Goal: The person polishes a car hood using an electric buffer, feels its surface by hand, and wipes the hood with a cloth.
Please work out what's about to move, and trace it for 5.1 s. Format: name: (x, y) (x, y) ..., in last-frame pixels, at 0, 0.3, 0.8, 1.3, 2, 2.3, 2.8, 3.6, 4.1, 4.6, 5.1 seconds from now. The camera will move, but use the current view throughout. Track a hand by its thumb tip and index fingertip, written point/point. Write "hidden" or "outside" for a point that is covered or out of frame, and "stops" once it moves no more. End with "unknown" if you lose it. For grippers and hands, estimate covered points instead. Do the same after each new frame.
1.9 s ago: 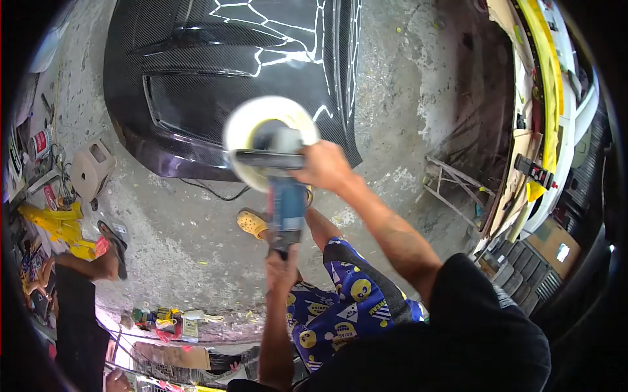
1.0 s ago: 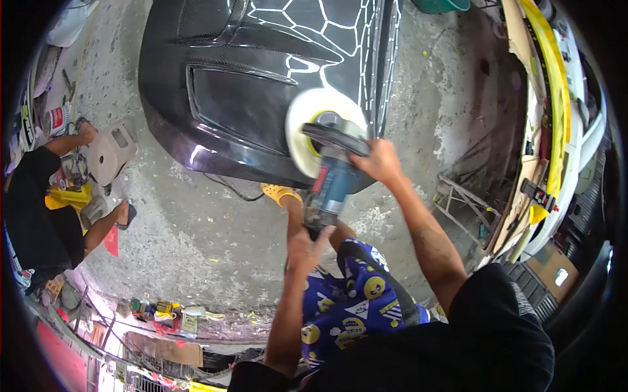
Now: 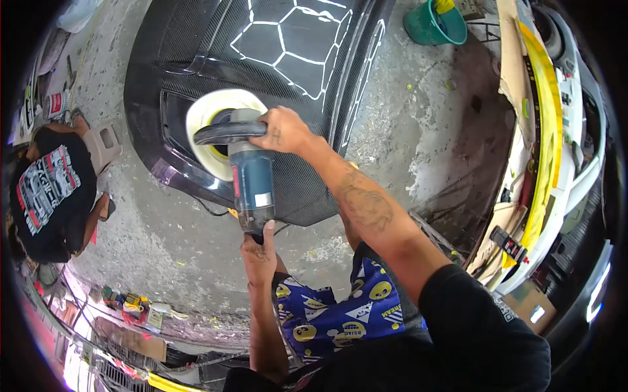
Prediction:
blue electric buffer with white pad: (246, 153) (289, 170) (198, 129) (299, 159) (291, 148) (312, 129) (287, 146) (293, 116) (225, 133) (262, 165) (283, 156)
left hand: (273, 225)/(263, 228) (310, 239)/(293, 242) (229, 194)/(228, 205) (317, 234)/(301, 242) (301, 222)/(276, 214) (315, 207)/(288, 210) (295, 223)/(271, 214) (284, 192)/(258, 194) (243, 207)/(237, 207) (267, 240)/(254, 235) (279, 231)/(264, 229)
right hand: (257, 141)/(265, 132) (300, 162)/(306, 153) (207, 104)/(222, 96) (316, 149)/(325, 144) (309, 143)/(312, 133) (330, 128)/(336, 122) (306, 144)/(312, 138) (309, 112)/(317, 108) (230, 124)/(238, 112) (278, 160)/(289, 152) (292, 152)/(303, 147)

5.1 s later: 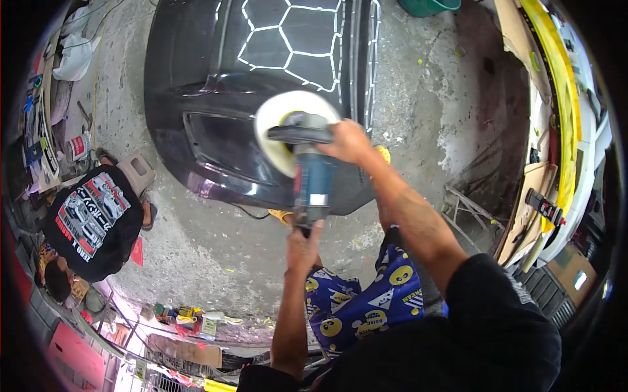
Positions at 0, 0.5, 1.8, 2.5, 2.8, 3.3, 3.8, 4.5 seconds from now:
blue electric buffer with white pad: (310, 152) (268, 157) (310, 208) (321, 234) (262, 236) (317, 241) (229, 240) (278, 238)
left hand: (318, 222)/(304, 223) (287, 223)/(280, 228) (294, 264)/(285, 257) (304, 284)/(296, 278) (273, 286)/(267, 284) (298, 285)/(292, 277) (236, 285)/(234, 282) (263, 288)/(258, 279)
right hand: (317, 147)/(328, 141) (274, 153)/(284, 143) (319, 213)/(328, 205) (330, 242)/(337, 237) (265, 249)/(273, 242) (332, 247)/(338, 242) (229, 240)/(240, 234) (287, 246)/(295, 240)

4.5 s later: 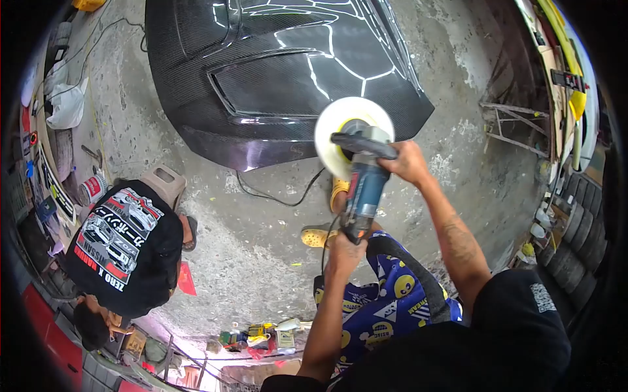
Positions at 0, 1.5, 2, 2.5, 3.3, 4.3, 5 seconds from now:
blue electric buffer with white pad: (363, 163) (266, 202) (217, 202) (210, 199) (231, 206) (256, 227) outside
left hand: (362, 239)/(350, 232) (249, 246)/(240, 235) (219, 252)/(215, 243) (219, 246)/(217, 247) (225, 251)/(224, 248) (250, 278)/(242, 264) (240, 351)/(234, 350)
right hand: (380, 162)/(385, 155) (273, 223)/(278, 218) (215, 222)/(220, 218) (208, 224)/(211, 219) (228, 229)/(231, 221) (253, 255)/(258, 246) outside

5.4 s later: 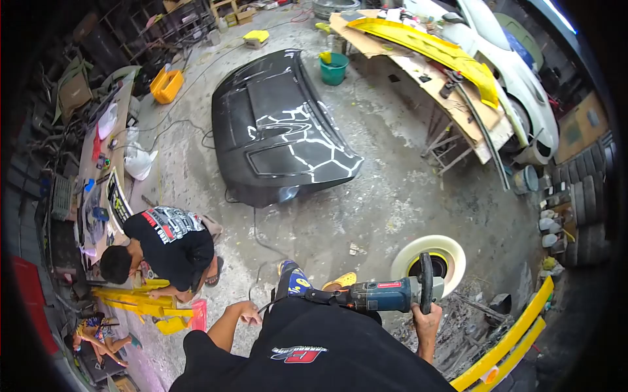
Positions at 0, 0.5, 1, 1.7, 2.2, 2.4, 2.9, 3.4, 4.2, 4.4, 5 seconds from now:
blue electric buffer with white pad: (407, 288) (458, 268) (478, 177) (470, 94) (430, 69) (409, 68) (384, 59) (370, 49) (345, 52) (338, 58) (342, 67)
left hand: (257, 321)/(256, 319) (326, 247)/(319, 241) (441, 178)/(438, 189) (469, 117)/(457, 110) (432, 93)/(418, 95) (423, 72)/(413, 79) (400, 59)/(390, 68) (383, 44)/(374, 56) (349, 48)/(347, 57) (343, 59)/(343, 67) (342, 71)/(344, 79)
right hand: (414, 305)/(417, 314) (461, 286)/(463, 296) (480, 190)/(485, 192) (487, 104)/(486, 105) (456, 65)/(455, 66) (453, 31)/(448, 30) outside outside (331, 49)/(332, 52) (333, 63)/(332, 65) (337, 62)/(336, 67)

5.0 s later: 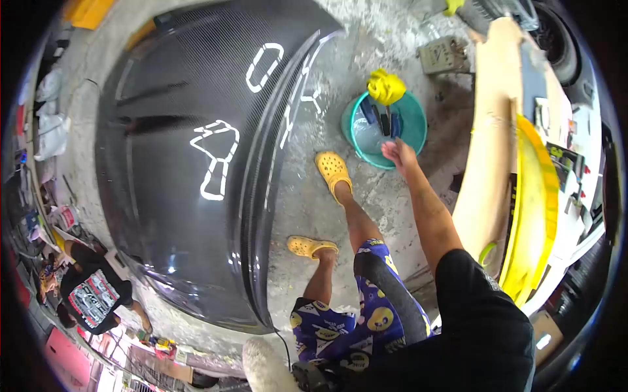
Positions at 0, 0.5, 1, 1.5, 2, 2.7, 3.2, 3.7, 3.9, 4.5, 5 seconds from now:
blue electric buffer with white pad: (292, 376) outside outside outside outside (165, 361) (176, 339) stops
left hand: (313, 332)/(309, 326) outside outside outside outside (163, 367)/(172, 362) (173, 343)/(182, 340) stops
right hand: (396, 137)/(385, 142) (451, 253)/(443, 239) (424, 330)/(419, 320) (374, 377)/(370, 372) (305, 391)/(300, 384) (166, 321)/(167, 314) (175, 311)/(166, 304) (171, 309)/(161, 300) stops

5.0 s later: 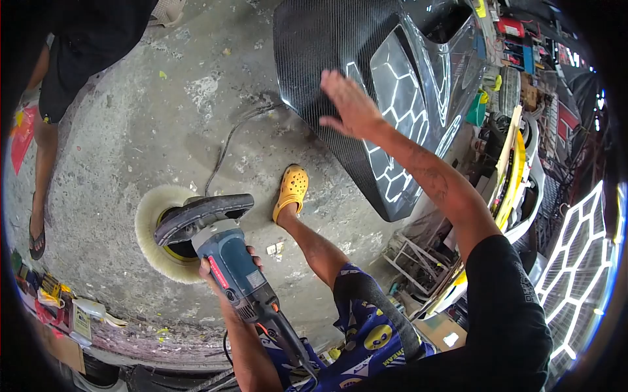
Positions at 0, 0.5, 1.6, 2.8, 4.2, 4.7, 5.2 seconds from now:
blue electric buffer with white pad: (216, 242) (213, 242) (207, 246) (205, 245) (204, 241) stops
left hand: (198, 259)/(241, 241) (195, 261)/(239, 242) (190, 263)/(232, 243) (188, 261)/(228, 241) (186, 258)/(228, 239) stops
right hand: (322, 124)/(324, 83) (312, 129)/(305, 90) (299, 128)/(298, 89) (290, 135)/(291, 95) (294, 124)/(294, 88) (298, 102)/(302, 68) (294, 90)/(321, 45)

